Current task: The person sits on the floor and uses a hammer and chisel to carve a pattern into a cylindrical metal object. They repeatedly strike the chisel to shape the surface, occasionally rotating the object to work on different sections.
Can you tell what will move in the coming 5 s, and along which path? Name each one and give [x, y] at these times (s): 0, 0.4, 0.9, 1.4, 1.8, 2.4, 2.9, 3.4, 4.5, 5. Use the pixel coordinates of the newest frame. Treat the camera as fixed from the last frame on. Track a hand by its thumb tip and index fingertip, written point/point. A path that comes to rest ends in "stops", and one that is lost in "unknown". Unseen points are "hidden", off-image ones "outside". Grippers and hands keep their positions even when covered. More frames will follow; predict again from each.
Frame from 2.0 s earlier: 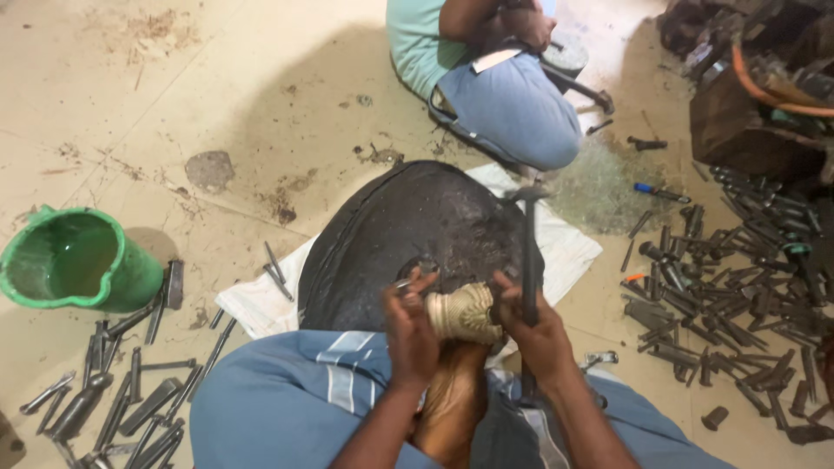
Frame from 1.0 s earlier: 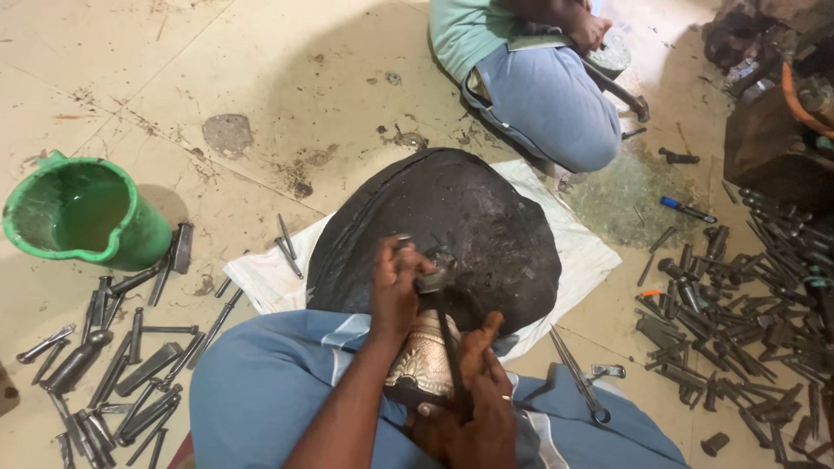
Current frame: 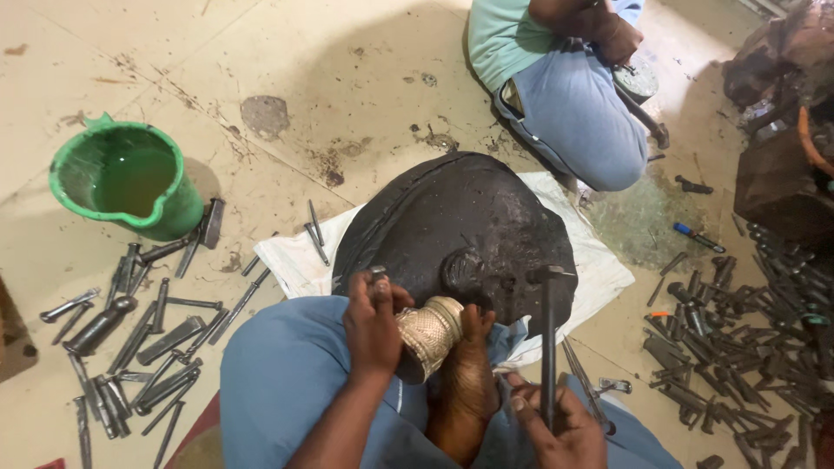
hammer with dark handle: [549, 345] [539, 301] [477, 246] [477, 123] [462, 119] [438, 94] [416, 263] [453, 184] [464, 312] [537, 274]
small steel chisel: [378, 278] [398, 256] [417, 270] [409, 267] [408, 271] [395, 273] [395, 271] [395, 275] [397, 284] [398, 286]
left hand: [384, 280]/[386, 277] [409, 268]/[411, 257] [418, 277]/[419, 267] [411, 276]/[414, 266] [406, 275]/[410, 264] [398, 277]/[400, 267] [396, 279]/[398, 274] [395, 283]/[399, 273] [393, 291]/[400, 281] [394, 297]/[397, 282]
right hand: [519, 401]/[525, 405] [553, 358]/[560, 328] [518, 299]/[514, 254] [488, 213]/[480, 174] [521, 173]/[514, 135] [471, 165]/[472, 126] [441, 274]/[445, 249] [487, 250]/[488, 214] [487, 339]/[490, 295] [538, 377]/[546, 334]

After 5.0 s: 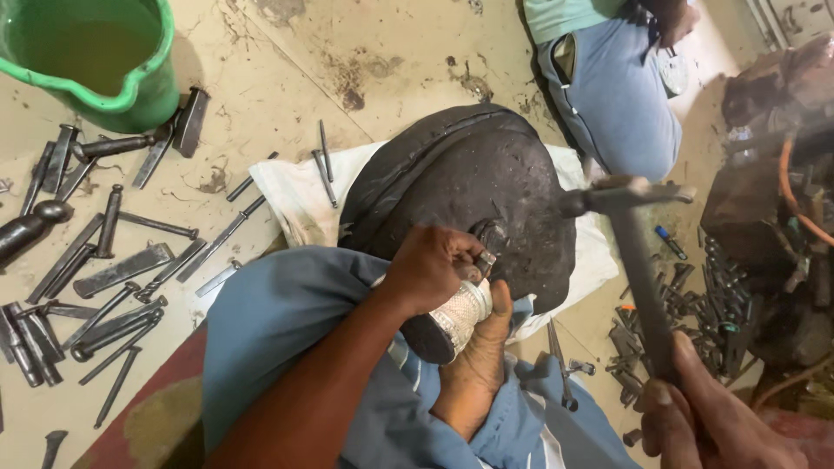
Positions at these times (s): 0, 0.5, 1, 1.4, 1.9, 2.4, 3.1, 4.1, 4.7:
hammer with dark handle: [641, 280] [595, 321] [562, 343] [621, 352] [588, 386] [596, 361] [657, 385] [688, 427] [618, 425]
small steel chisel: [482, 263] [486, 271] [491, 280] [495, 285] [473, 286] [593, 314] [556, 282] [555, 315] [557, 328]
engraved metal cylinder: [450, 319] [450, 319] [450, 319] [450, 329] [497, 336] [542, 291] [459, 303] stops
left hand: [476, 274]/[480, 258] [479, 278]/[486, 264] [482, 286]/[492, 272] [476, 277]/[492, 269] [485, 296]/[479, 287] [586, 319]/[593, 306] [551, 291]/[557, 278] [548, 314]/[563, 304] [548, 323]/[564, 321]
right hand: [628, 382]/[637, 340] [630, 404]/[644, 364] [601, 417]/[613, 381] [602, 417]/[621, 385] [565, 431]/[572, 406] [588, 430]/[599, 400] [634, 461]/[644, 437] outside/[653, 444] outside/[627, 460]

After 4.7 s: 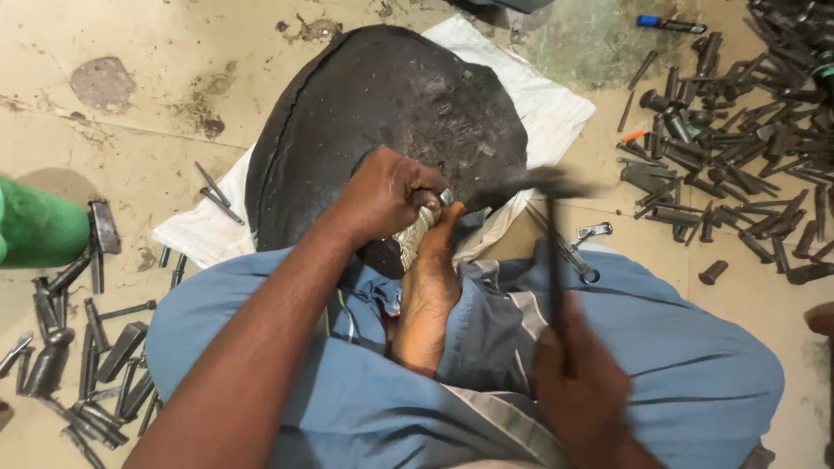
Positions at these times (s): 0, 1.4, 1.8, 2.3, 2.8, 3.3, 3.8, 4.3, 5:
hammer with dark handle: [554, 261] [596, 10] [493, 141] [526, 155] [556, 204] [457, 106] [427, 113] outside [451, 2]
small steel chisel: [442, 198] [383, 154] [388, 153] [394, 155] [383, 143] [363, 144] [365, 140] [366, 141] [379, 143]
left hand: [430, 199]/[443, 187] [383, 167]/[388, 157] [383, 163]/[390, 151] [391, 164]/[395, 148] [379, 150]/[381, 137] [369, 151]/[366, 145] [370, 147]/[367, 141] [367, 148]/[364, 141] [378, 154]/[377, 143]
right hand: [549, 328]/[572, 292] [544, 185]/[549, 116] [518, 239]/[521, 188] [548, 264]/[559, 223] [546, 310]/[565, 266] [510, 193]/[512, 137] [499, 170]/[492, 129] [418, 70]/[410, 28] [492, 150]/[495, 91]

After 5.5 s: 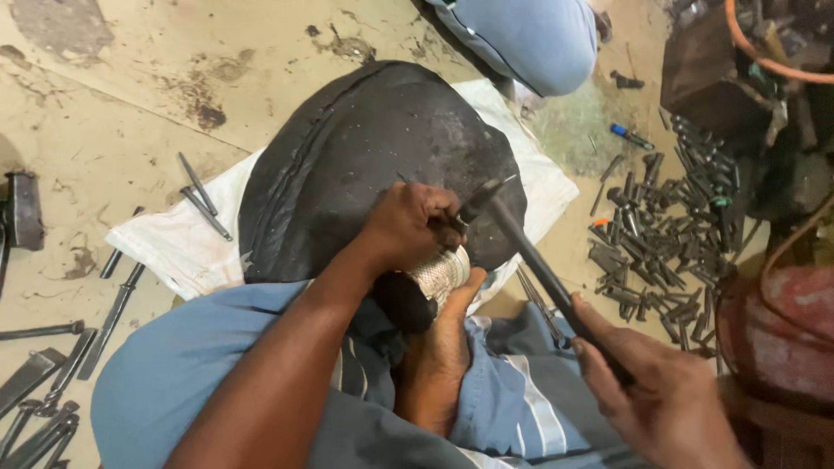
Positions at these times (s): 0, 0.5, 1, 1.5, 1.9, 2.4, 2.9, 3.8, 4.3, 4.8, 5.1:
hammer with dark handle: [541, 271] [570, 291] [563, 327] [660, 322] [549, 343] [537, 338] [566, 330] [564, 316] [566, 313] [559, 308] [574, 349]
small steel chisel: [452, 224] [470, 239] [464, 236] [487, 251] [489, 263] [493, 275] [437, 270] [402, 247] [443, 159] [481, 130] [508, 105]
engraved metal cylinder: [427, 283] [427, 283] [427, 283] [427, 283] [427, 283] [427, 283] [435, 278] [428, 266] [435, 248] [438, 248] [481, 248]
left hand: [457, 240]/[459, 225] [466, 246]/[471, 233] [459, 243]/[464, 233] [473, 257]/[477, 249] [474, 264]/[481, 254] [483, 268]/[489, 262] [446, 270]/[443, 258] [409, 242]/[401, 230] [446, 170]/[426, 158] [485, 140]/[470, 132] [519, 111]/[515, 109]
right hand: [578, 355]/[577, 298] [601, 386]/[616, 348] [578, 413]/[585, 361] [607, 393]/[628, 347] [544, 406]/[561, 367] [535, 408]/[552, 374] [551, 389]/[567, 357] [551, 376]/[563, 345] [550, 375]/[562, 342] [542, 332]/[563, 294] [506, 238]/[526, 168]

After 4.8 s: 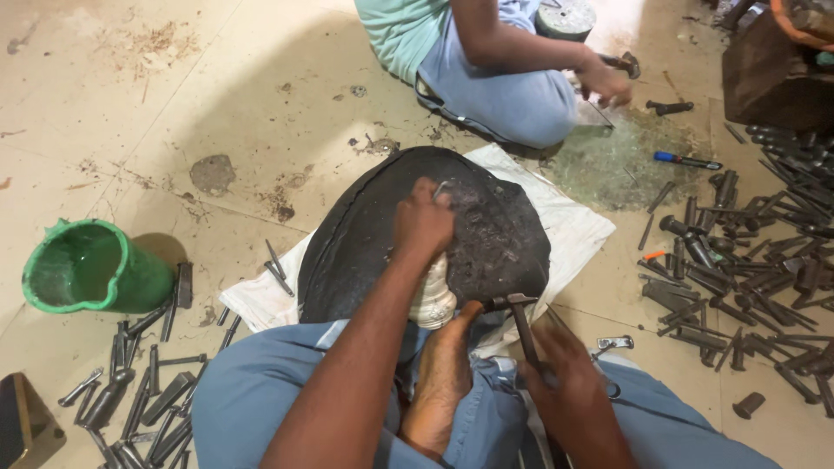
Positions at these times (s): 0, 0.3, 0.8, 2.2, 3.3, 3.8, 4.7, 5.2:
hammer with dark handle: [526, 341] [529, 379] [529, 379] [527, 353] [447, 286] [386, 309] [360, 338] [401, 308]
small steel chisel: [442, 190] [440, 169] [375, 318] [343, 301] [382, 298] [388, 302] [391, 316] [390, 304]
engraved metal cylinder: [431, 293] [440, 287] [451, 278] [456, 300] stops
left hand: [443, 198]/[436, 193] [446, 173]/[450, 171] [407, 317]/[392, 317] [366, 300]/[356, 299] [397, 300]/[397, 286] [399, 303]/[402, 289] [407, 314]/[406, 299] [401, 302]/[399, 293]
right hand: [524, 368]/[541, 328] [446, 275]/[453, 215] [477, 284]/[479, 255] [506, 352]/[527, 314] [550, 350]/[534, 284] [528, 353]/[466, 299] [502, 372]/[436, 322] [541, 372]/[478, 310]

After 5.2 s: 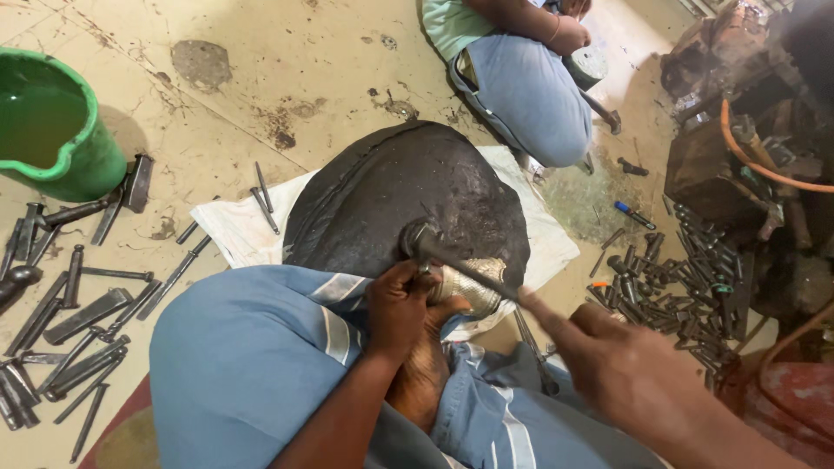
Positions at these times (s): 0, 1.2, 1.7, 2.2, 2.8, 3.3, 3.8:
hammer with dark handle: [485, 280] [538, 242] [524, 225] [565, 261] [549, 262] [543, 255] [569, 143]
small steel chisel: [425, 272] [408, 230] [408, 248] [411, 251] [411, 241] [428, 222] [432, 221]
left hand: [436, 273]/[437, 264] [425, 231]/[423, 228] [426, 252]/[420, 251] [429, 258]/[419, 252] [423, 252]/[420, 237] [440, 228]/[437, 223] [443, 226]/[433, 231]
right hand: [580, 363]/[539, 299] [564, 288]/[567, 245] [498, 267]/[491, 254] [506, 299]/[509, 279] [504, 306]/[502, 288] [551, 301]/[545, 293] [608, 220]/[611, 181]

